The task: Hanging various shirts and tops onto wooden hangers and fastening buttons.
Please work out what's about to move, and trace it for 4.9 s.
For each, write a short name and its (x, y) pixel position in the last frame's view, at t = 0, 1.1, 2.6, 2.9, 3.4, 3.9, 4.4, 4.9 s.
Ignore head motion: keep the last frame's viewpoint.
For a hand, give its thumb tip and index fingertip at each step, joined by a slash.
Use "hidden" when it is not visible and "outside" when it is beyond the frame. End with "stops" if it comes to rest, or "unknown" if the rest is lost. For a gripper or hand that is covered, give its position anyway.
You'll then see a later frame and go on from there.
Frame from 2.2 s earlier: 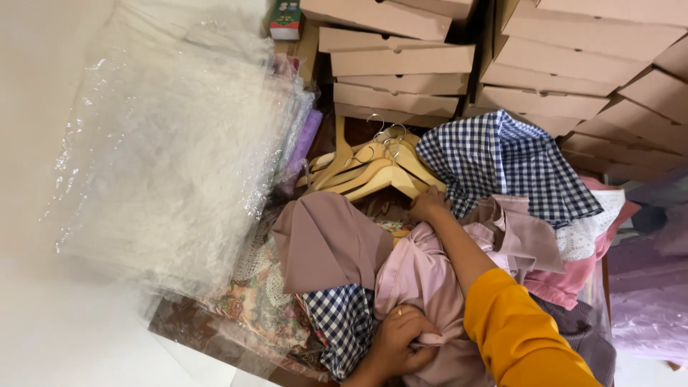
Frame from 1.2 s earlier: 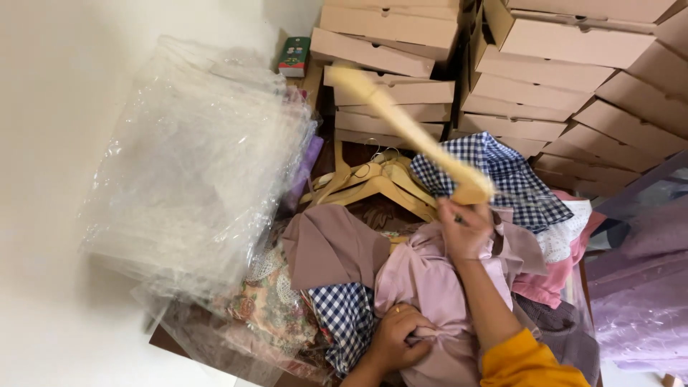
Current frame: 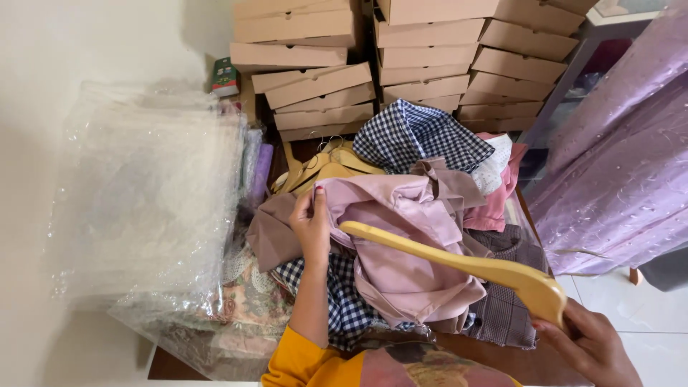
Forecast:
wooden hanger: (530, 286) (520, 251) (439, 263) (428, 265) (414, 265) (414, 253) (418, 276) (414, 274)
light pink top: (400, 245) (393, 240) (387, 246) (385, 243) (395, 239) (401, 219) (404, 232) (393, 239)
left hand: (325, 192)/(328, 194) (321, 231)/(327, 230) (396, 264)/(392, 246) (388, 270)/(387, 247) (380, 273)/(381, 251) (372, 254)/(378, 232) (388, 272)/(405, 255) (383, 267)/(397, 250)
right hand: (540, 322)/(539, 303) (518, 290)/(515, 278) (455, 295)/(453, 268) (447, 296)/(441, 274) (468, 303)/(440, 296) (470, 292)/(451, 291) (454, 314)/(430, 295) (454, 302)/(449, 290)

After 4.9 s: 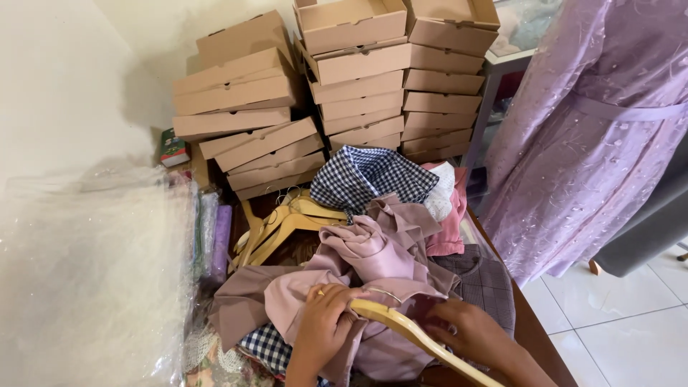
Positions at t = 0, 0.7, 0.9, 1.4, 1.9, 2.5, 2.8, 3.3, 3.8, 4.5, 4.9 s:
wooden hanger: (384, 315) (341, 293) (331, 307) (327, 299) (332, 301) (321, 285) (359, 248) (373, 217) (374, 223) (395, 207) (392, 209)
light pink top: (360, 282) (367, 279) (371, 277) (364, 277) (368, 278) (367, 301) (359, 308) (367, 288) (373, 289) (383, 254) (384, 250)
left hand: (354, 314)/(364, 293) (316, 304)/(307, 287) (301, 307)/(292, 293) (298, 301)/(293, 287) (302, 308)/(300, 293) (298, 294)/(297, 281) (310, 292)/(297, 274) (340, 322)/(326, 300) (356, 332)/(353, 316) (392, 300)/(377, 286) (380, 295)/(363, 292)
right hand: (432, 334)/(425, 322) (455, 305)/(458, 301) (478, 281)/(479, 280) (492, 259)/(496, 255) (492, 256)/(493, 252) (444, 284)/(439, 268) (443, 291)/(436, 265) (428, 270)/(427, 248) (392, 351)/(381, 338) (405, 287)/(398, 284) (394, 292)/(394, 281)

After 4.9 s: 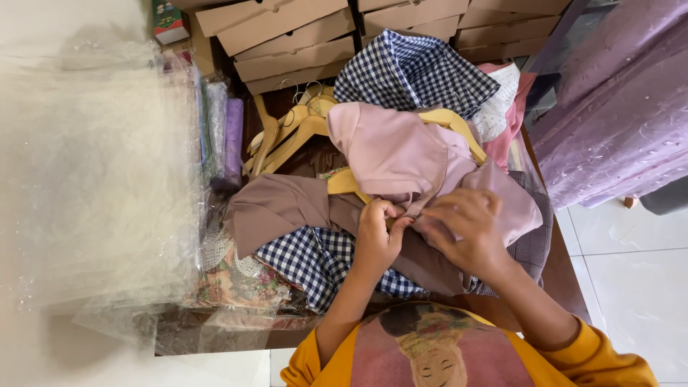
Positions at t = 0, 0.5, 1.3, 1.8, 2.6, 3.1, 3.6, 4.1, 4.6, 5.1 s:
wooden hanger: (446, 118) (451, 111) (451, 111) (451, 111) (461, 112) (457, 120) (555, 48) (348, 184) (373, 163) (356, 173)
light pink top: (425, 169) (427, 171) (429, 171) (427, 171) (420, 188) (425, 200) (454, 146) (363, 205) (365, 246) (359, 248)
left hand: (412, 217)/(392, 213) (411, 230)/(391, 222) (410, 221)/(396, 224) (403, 221)/(395, 225) (410, 255)/(399, 250) (393, 273)/(383, 264) (383, 251)/(377, 235) (375, 222)/(367, 211) (312, 283)/(288, 245) (438, 261)/(442, 224)
right hand: (431, 218)/(435, 207) (419, 234)/(419, 227) (421, 229)/(422, 220) (421, 227)/(428, 220) (458, 176)/(459, 175) (493, 179)/(508, 161) (536, 167)/(549, 152) (429, 253)/(417, 217) (407, 239)/(400, 218) (495, 216)/(482, 204)

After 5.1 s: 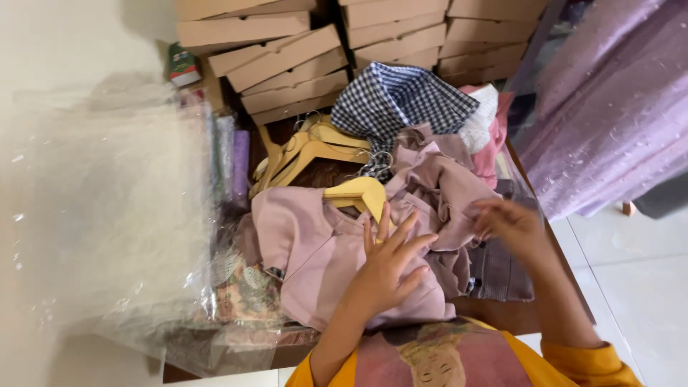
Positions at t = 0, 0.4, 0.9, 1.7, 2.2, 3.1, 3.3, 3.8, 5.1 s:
light pink top: (349, 258) (345, 251) (320, 249) stops
purple-gray plaid shirt: (502, 258) (510, 225) (643, 107) (449, 193) (428, 183) (424, 192) (422, 194) (417, 194) (424, 189)
left hand: (421, 264)/(423, 229) (413, 238)/(412, 215) (406, 236)/(403, 213) (389, 213)/(350, 186) (388, 217)/(368, 198) (392, 221)/(384, 216) (391, 223)/(379, 221) (391, 224)/(389, 218) (394, 214)/(385, 214)
right hand: (477, 223)/(465, 213) (500, 236)/(526, 230) (604, 150)/(616, 141) (411, 217)/(407, 210) (392, 219)/(398, 206) (400, 228)/(404, 222) (398, 230)/(402, 225) (397, 228)/(401, 223) (394, 234)/(394, 227)

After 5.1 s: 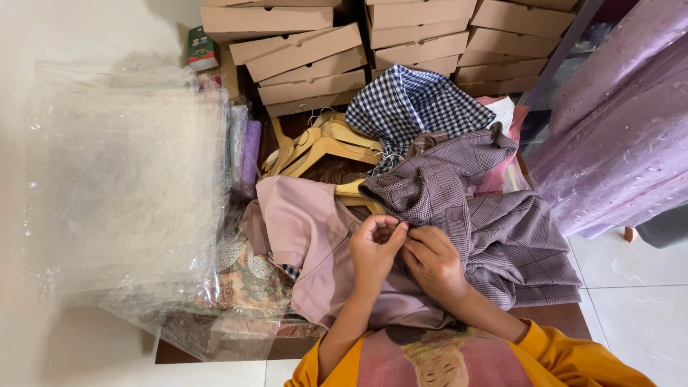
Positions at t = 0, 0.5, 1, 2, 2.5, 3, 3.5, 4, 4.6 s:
left hand: (406, 224)/(397, 223) (396, 223)/(393, 220) (406, 229)/(400, 225) (393, 226)/(371, 223) (400, 224)/(384, 222) (404, 229)/(387, 217) (404, 230)/(401, 219) (412, 244)/(403, 218) (390, 231)/(379, 225)
right hand: (405, 245)/(407, 238) (405, 242)/(407, 235) (410, 234)/(415, 225) (410, 234)/(414, 226) (405, 244)/(409, 235) (418, 242)/(423, 235) (417, 231)/(422, 214) (414, 229)/(420, 234) (445, 215)/(438, 215)

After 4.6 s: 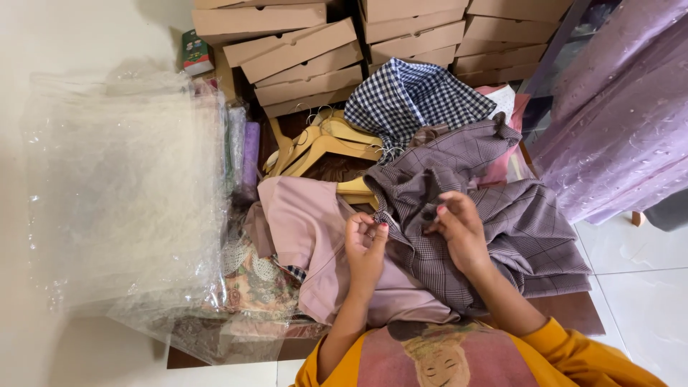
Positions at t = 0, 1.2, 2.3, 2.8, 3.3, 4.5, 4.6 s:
left hand: (386, 227)/(375, 221) (411, 253)/(395, 233) (398, 242)/(383, 237) (400, 245)/(390, 231) (393, 242)/(390, 238) (396, 242)/(385, 233) (396, 242)/(386, 232)
right hand: (440, 208)/(434, 209) (416, 255)/(423, 248) (410, 253)/(415, 246) (410, 253)/(418, 246) (408, 250)/(407, 244) stops

